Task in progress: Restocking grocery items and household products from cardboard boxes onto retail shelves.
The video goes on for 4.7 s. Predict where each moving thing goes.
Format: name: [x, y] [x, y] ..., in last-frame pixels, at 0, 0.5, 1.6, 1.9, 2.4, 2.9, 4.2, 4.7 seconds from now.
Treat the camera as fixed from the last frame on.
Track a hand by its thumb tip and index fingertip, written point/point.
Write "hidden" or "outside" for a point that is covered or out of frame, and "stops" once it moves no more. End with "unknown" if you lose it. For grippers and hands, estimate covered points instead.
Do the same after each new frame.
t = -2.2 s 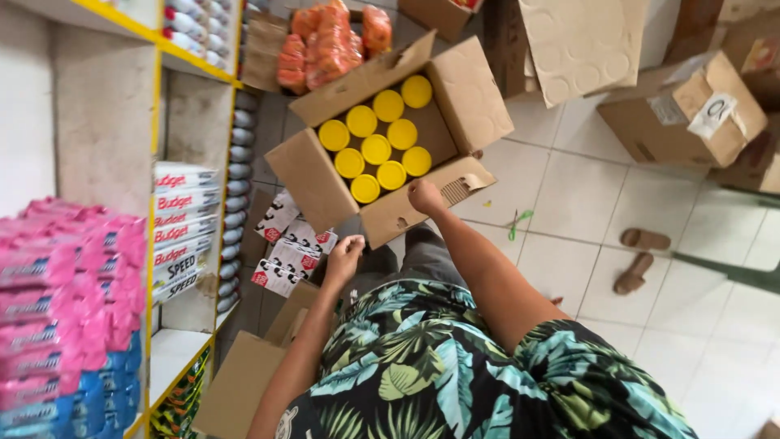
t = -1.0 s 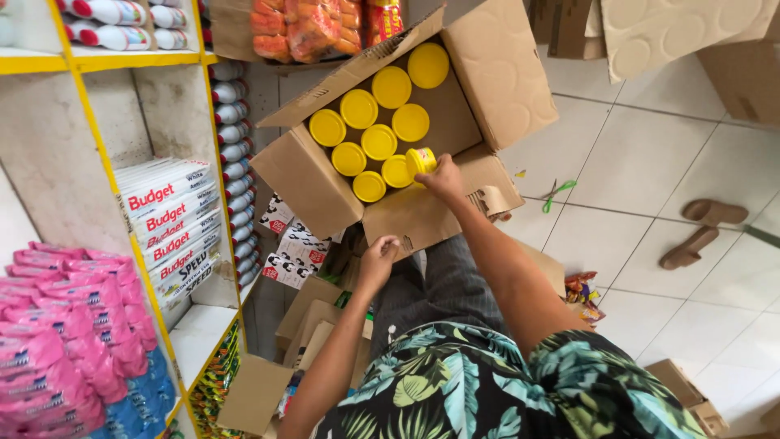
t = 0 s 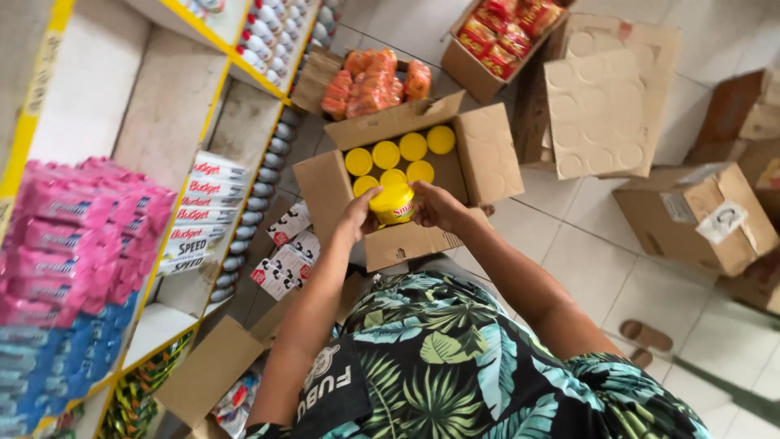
yellow Smart dishwashing paste tub: [392, 202] [370, 170] hidden hidden hidden hidden hidden hidden
yellow Smart dishwashing paste tub: [419, 173] hidden hidden hidden hidden hidden [416, 193] [429, 195]
left hand: [379, 191]/[381, 204] [356, 188]/[349, 172] unknown
right hand: [414, 186]/[411, 208] [388, 150]/[375, 156] unknown

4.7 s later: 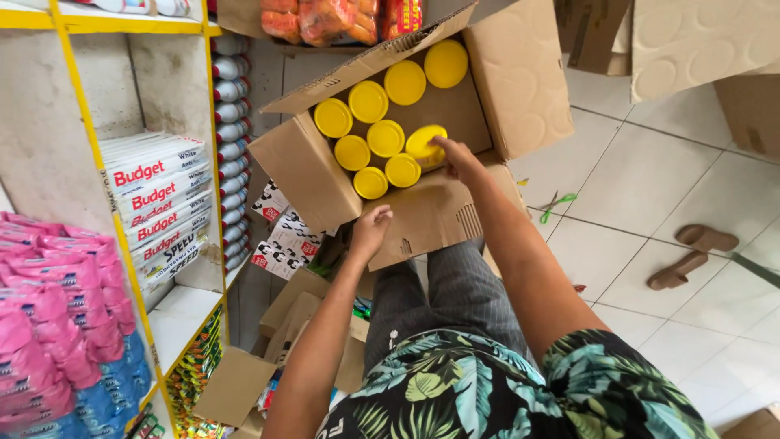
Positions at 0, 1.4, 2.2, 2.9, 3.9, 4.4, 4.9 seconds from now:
yellow Smart dishwashing paste tub: [427, 144] outside hidden hidden hidden hidden hidden
yellow Smart dishwashing paste tub: [402, 169] [402, 169] [402, 169] [402, 169] [402, 169] [402, 169] [377, 183]
left hand: [391, 214]/[388, 207] outside unknown
right hand: [432, 140]/[435, 153] outside unknown

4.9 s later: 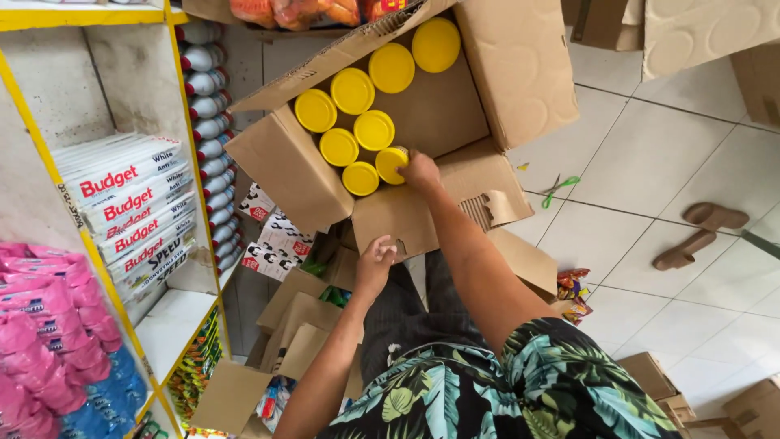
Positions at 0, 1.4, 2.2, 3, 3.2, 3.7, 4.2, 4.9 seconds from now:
yellow Smart dishwashing paste tub: [392, 165] [272, 266] hidden hidden hidden hidden hidden hidden
left hand: [394, 249]/[390, 237] [268, 250]/[262, 223] unknown
right hand: [398, 169]/[414, 147] [303, 265]/[282, 238] unknown

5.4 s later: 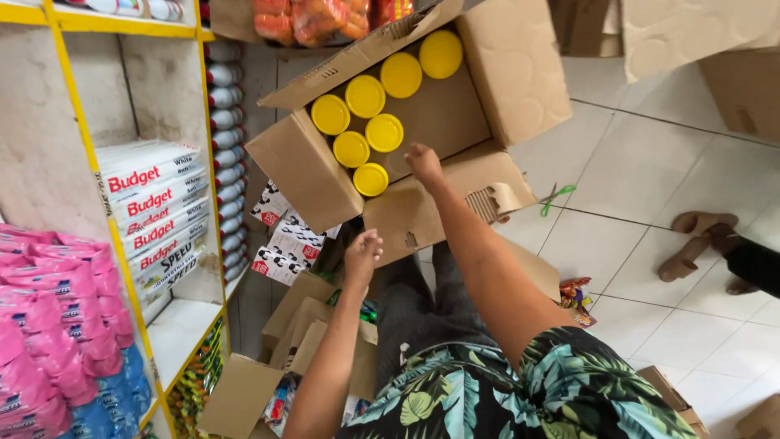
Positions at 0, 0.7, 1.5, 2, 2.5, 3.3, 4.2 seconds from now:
yellow Smart dishwashing paste tub: [384, 132] [404, 159] [326, 257] hidden hidden hidden hidden
left hand: [375, 237]/[378, 232] [392, 226]/[391, 222] [310, 276]/[302, 251] unknown
right hand: [404, 156]/[408, 149] [404, 167]/[422, 160] [332, 236]/[342, 242] unknown

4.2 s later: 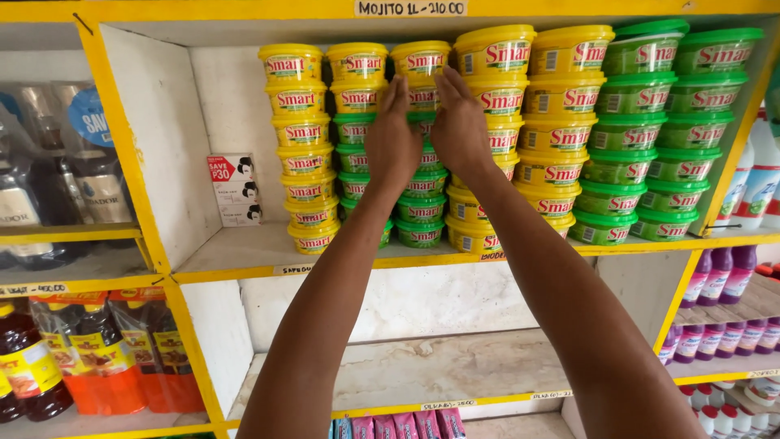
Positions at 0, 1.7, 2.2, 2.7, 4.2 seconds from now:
right hand: [444, 113]/[436, 79] outside outside outside outside

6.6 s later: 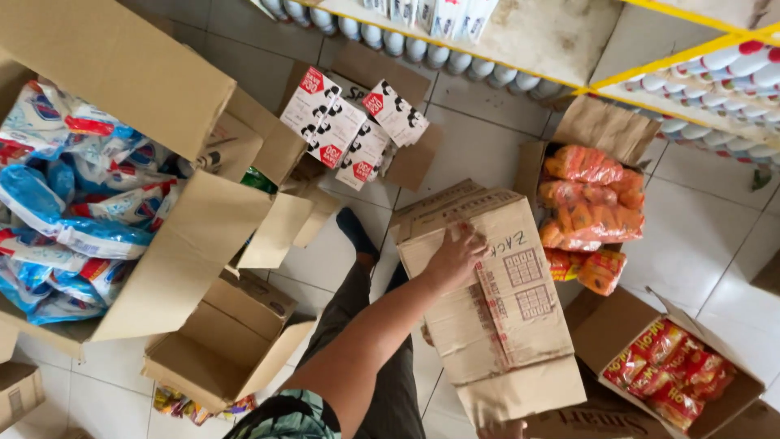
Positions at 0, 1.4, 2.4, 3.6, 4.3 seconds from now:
Smart cardboard box of yellow tubs: [490, 305] [466, 271] [548, 366] stops
cardboard box with white soap packs: [356, 124] [356, 124] [356, 124] [400, 207] [442, 219]
left hand: [467, 264]/[490, 249] [457, 241]/[435, 208] [295, 173]/[301, 182] [319, 178]/[309, 179] [384, 187]/[368, 192]

